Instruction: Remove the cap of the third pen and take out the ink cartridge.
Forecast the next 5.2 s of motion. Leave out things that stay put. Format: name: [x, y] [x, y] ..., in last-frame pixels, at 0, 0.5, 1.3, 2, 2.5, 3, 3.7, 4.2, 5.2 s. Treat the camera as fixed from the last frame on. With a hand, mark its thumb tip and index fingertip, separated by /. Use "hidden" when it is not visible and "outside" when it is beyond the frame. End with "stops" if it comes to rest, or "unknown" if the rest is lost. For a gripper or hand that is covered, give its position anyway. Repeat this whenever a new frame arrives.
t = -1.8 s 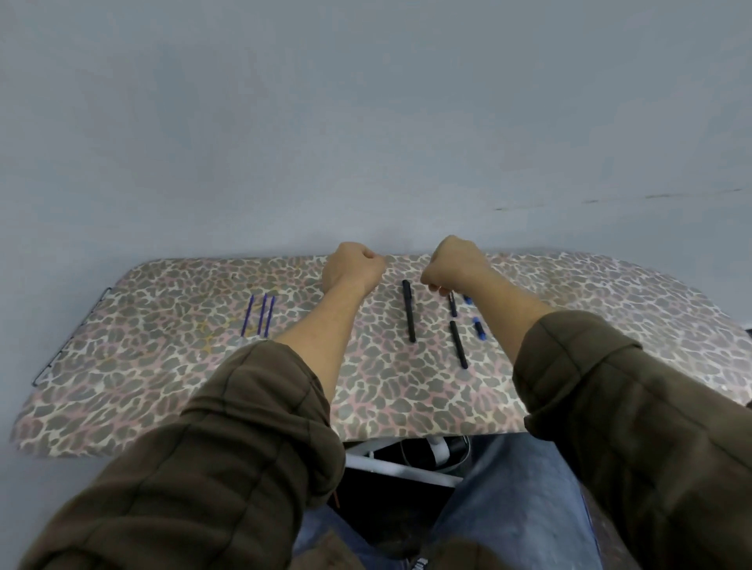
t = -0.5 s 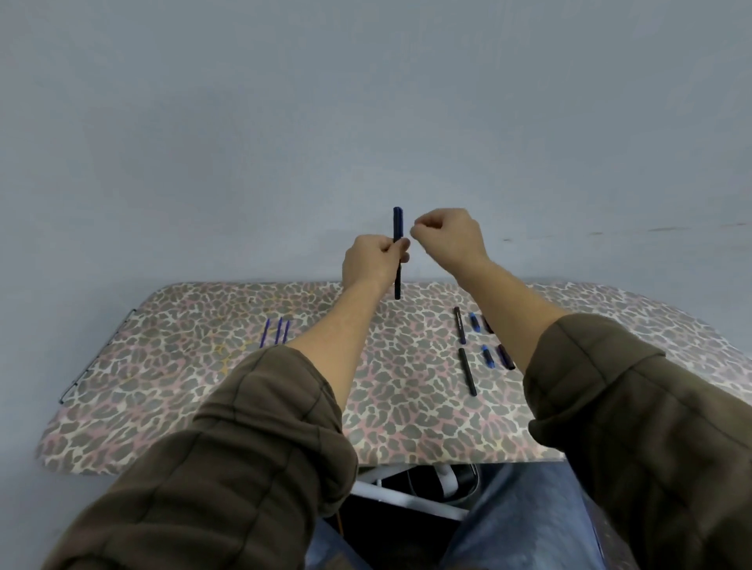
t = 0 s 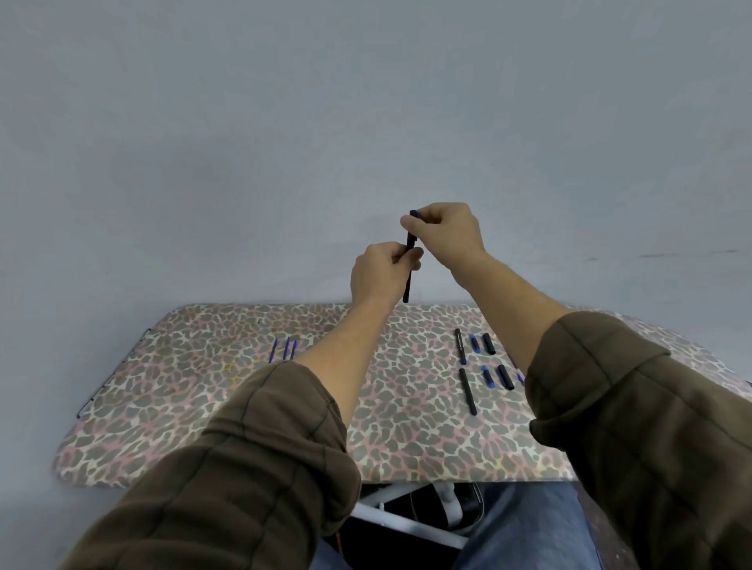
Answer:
black pen barrel: [408, 277] [413, 257] [399, 292] [385, 304] [386, 305] [385, 309] [390, 299] [400, 266] [403, 249]
black pen cap: [412, 227] [444, 162] [433, 263] [427, 331] [415, 334] [419, 337] stops
blue and black pen tip section: hidden [420, 235] [401, 251] [383, 268] [385, 271] [384, 274] [391, 264] [400, 222] [404, 200]
left hand: [416, 245]/[418, 263] [413, 258]/[419, 269] [401, 267]/[406, 280] [386, 281]/[392, 295] [387, 284]/[393, 297] [386, 287]/[391, 299] [393, 276]/[398, 287] [404, 239]/[407, 259] [403, 221]/[412, 231]
right hand: [408, 219]/[410, 228] [442, 159]/[437, 173] [437, 263]/[439, 270] [434, 325]/[437, 322] [417, 335]/[425, 328] [423, 345]/[428, 334] [420, 266]/[423, 277] [398, 228]/[404, 236] [400, 201]/[396, 210]

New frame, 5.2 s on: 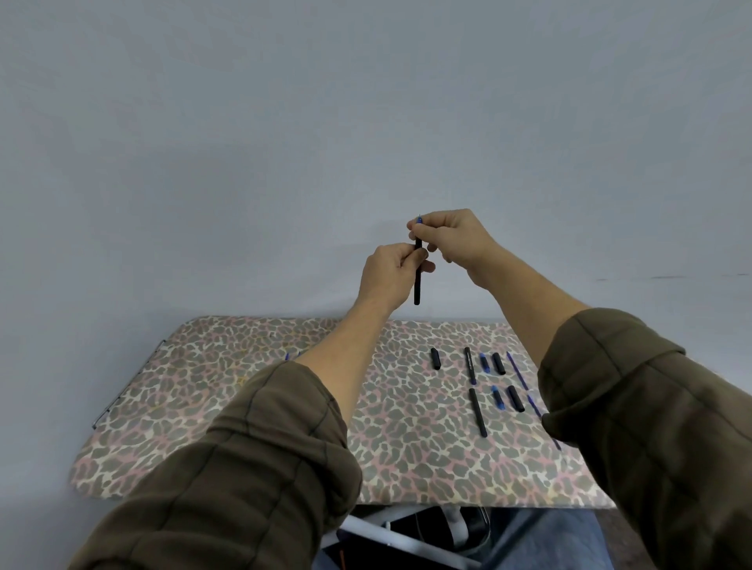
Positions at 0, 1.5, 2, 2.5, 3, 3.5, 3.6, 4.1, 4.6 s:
black pen barrel: [417, 276] [414, 272] [415, 269] [402, 267] [400, 262] [403, 264] [404, 264] [403, 264] [406, 272]
blue and black pen tip section: [419, 229] [416, 227] [417, 222] [404, 220] [401, 215] [403, 217] [404, 217] [403, 218] [410, 206]
left hand: [418, 249]/[426, 258] [416, 246]/[424, 255] [416, 242]/[424, 251] [402, 241]/[411, 249] [399, 236]/[409, 244] [402, 237]/[411, 245] [403, 237]/[413, 245] [403, 239]/[412, 247] [404, 247]/[409, 239]
right hand: [416, 230]/[411, 239] [414, 229]/[422, 202] [413, 220]/[425, 194] [407, 223]/[416, 188] [402, 220]/[410, 187] [400, 218]/[414, 184] [407, 218]/[415, 184] [408, 219]/[409, 194] [421, 209]/[407, 199]

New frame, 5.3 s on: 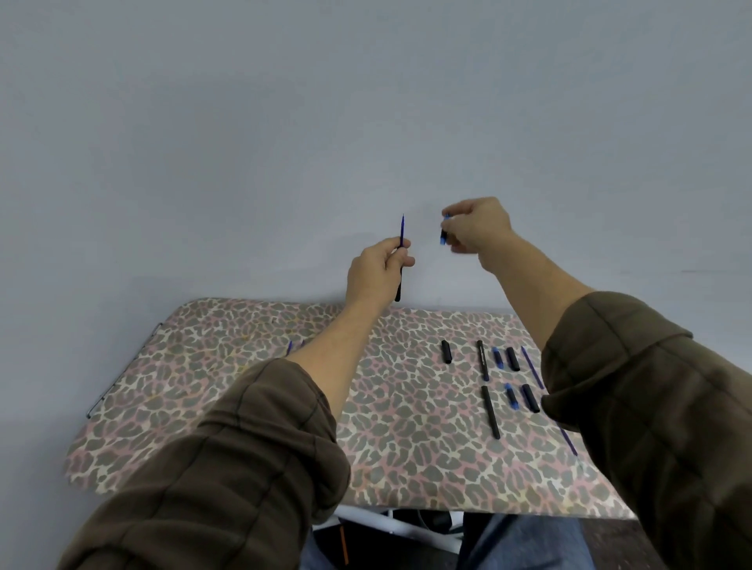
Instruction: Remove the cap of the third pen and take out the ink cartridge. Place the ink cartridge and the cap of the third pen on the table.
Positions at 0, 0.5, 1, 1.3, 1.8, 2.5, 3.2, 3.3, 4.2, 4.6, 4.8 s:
black pen barrel: [399, 274] [396, 290] [388, 298] [389, 300] [405, 290] [424, 288] [410, 340] [410, 347] [409, 361] stops
blue and black pen tip section: [444, 232] [435, 335] [430, 353] stops
blue ink cartridge: [402, 233] [398, 251] [389, 261] [389, 262] [408, 251] [464, 190] [460, 332] [463, 341] [459, 358] stops
left hand: [398, 251]/[407, 246] [393, 266]/[401, 262] [385, 275]/[391, 271] [386, 275]/[392, 272] [406, 263]/[415, 260] [431, 260]/[432, 264] [416, 312]/[400, 323] [414, 320]/[398, 328] [419, 336]/[398, 342] [408, 342]/[399, 346] [410, 342]/[402, 346]
right hand: [449, 234]/[443, 227] [439, 329]/[442, 325] [436, 346]/[436, 343] [429, 352]/[434, 348] [420, 255]/[419, 262] [473, 187]/[468, 187] [469, 320]/[470, 323] [472, 327]/[472, 328] [458, 342]/[467, 345] [463, 347]/[466, 349] [465, 349]/[468, 351]

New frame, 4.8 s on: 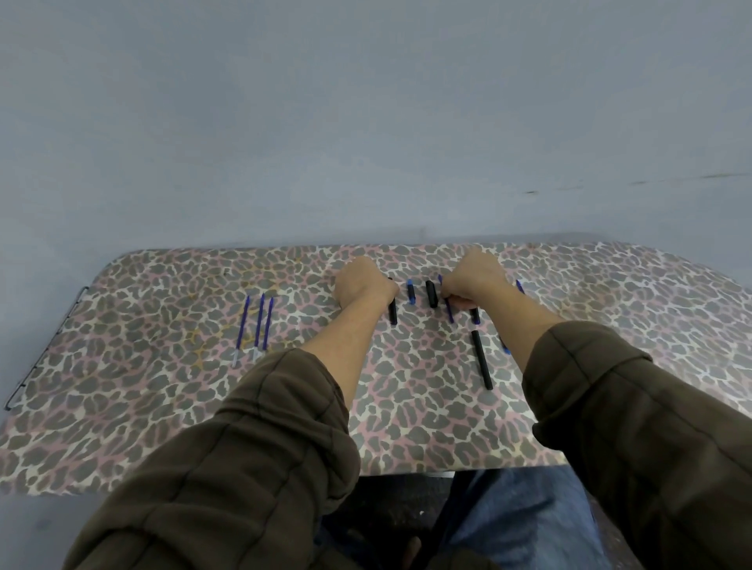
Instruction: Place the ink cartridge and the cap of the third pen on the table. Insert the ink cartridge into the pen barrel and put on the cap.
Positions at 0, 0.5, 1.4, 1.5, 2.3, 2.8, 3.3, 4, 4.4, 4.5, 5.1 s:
black pen barrel with lettering: [475, 314] [475, 314] [476, 311] [474, 309] [355, 213] [210, 238] [150, 257] [195, 254] [267, 241] [285, 240] [323, 239]
blue ink cartridge: [268, 322] [268, 322] [268, 322] [268, 322] [268, 322] [268, 322] [269, 324] [286, 296] [300, 158] [305, 124] [335, 145]
left hand: [389, 286]/[380, 292] [393, 269]/[373, 281] [408, 285]/[383, 299] [404, 281]/[380, 297] [344, 179]/[339, 216] [222, 210]/[224, 219] [169, 237]/[165, 233] [215, 234]/[212, 232] [285, 222]/[281, 212] [298, 219]/[295, 201] [333, 219]/[329, 199]
right hand: [453, 290]/[456, 292] [475, 267]/[479, 271] [488, 300]/[491, 307] [485, 300]/[487, 308] [370, 223]/[371, 236] [252, 252]/[260, 257] [275, 303]/[281, 313] [279, 282]/[293, 288] [309, 146]/[301, 147] [318, 114]/[306, 116] [341, 136]/[335, 138]

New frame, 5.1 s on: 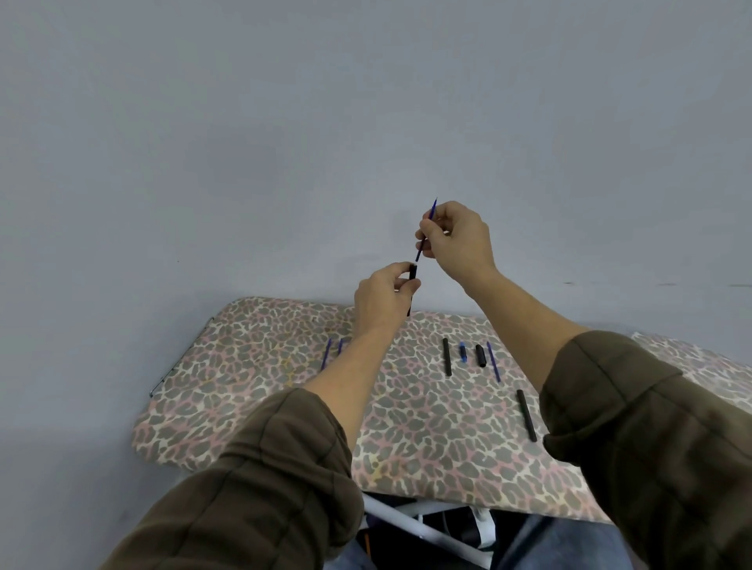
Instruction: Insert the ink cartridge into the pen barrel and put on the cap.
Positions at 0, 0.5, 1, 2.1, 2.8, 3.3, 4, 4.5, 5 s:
black pen barrel with lettering: [411, 289] [423, 288] [456, 289] [469, 298] [454, 279] stops
blue ink cartridge: [427, 230] [426, 257] [459, 256] [475, 266] [462, 243] [464, 242] [458, 245] hidden hidden
blue and black pen tip section: [533, 363] [533, 363] [533, 363] hidden [478, 203] [476, 200] [465, 216] [458, 234] [455, 236]
left hand: [415, 279]/[413, 266] [430, 279]/[429, 262] [460, 281]/[453, 255] [473, 290]/[468, 267] [458, 269]/[454, 245] [458, 269]/[458, 245] [453, 271]/[454, 247] [454, 267]/[452, 247] [454, 266]/[454, 261]
right hand: [430, 226]/[426, 226] [430, 249]/[428, 255] [529, 300]/[524, 306] [532, 341]/[536, 342] [477, 208]/[472, 207] [476, 207]/[471, 205] [467, 221]/[459, 221] [458, 238]/[456, 239] [449, 242]/[457, 247]

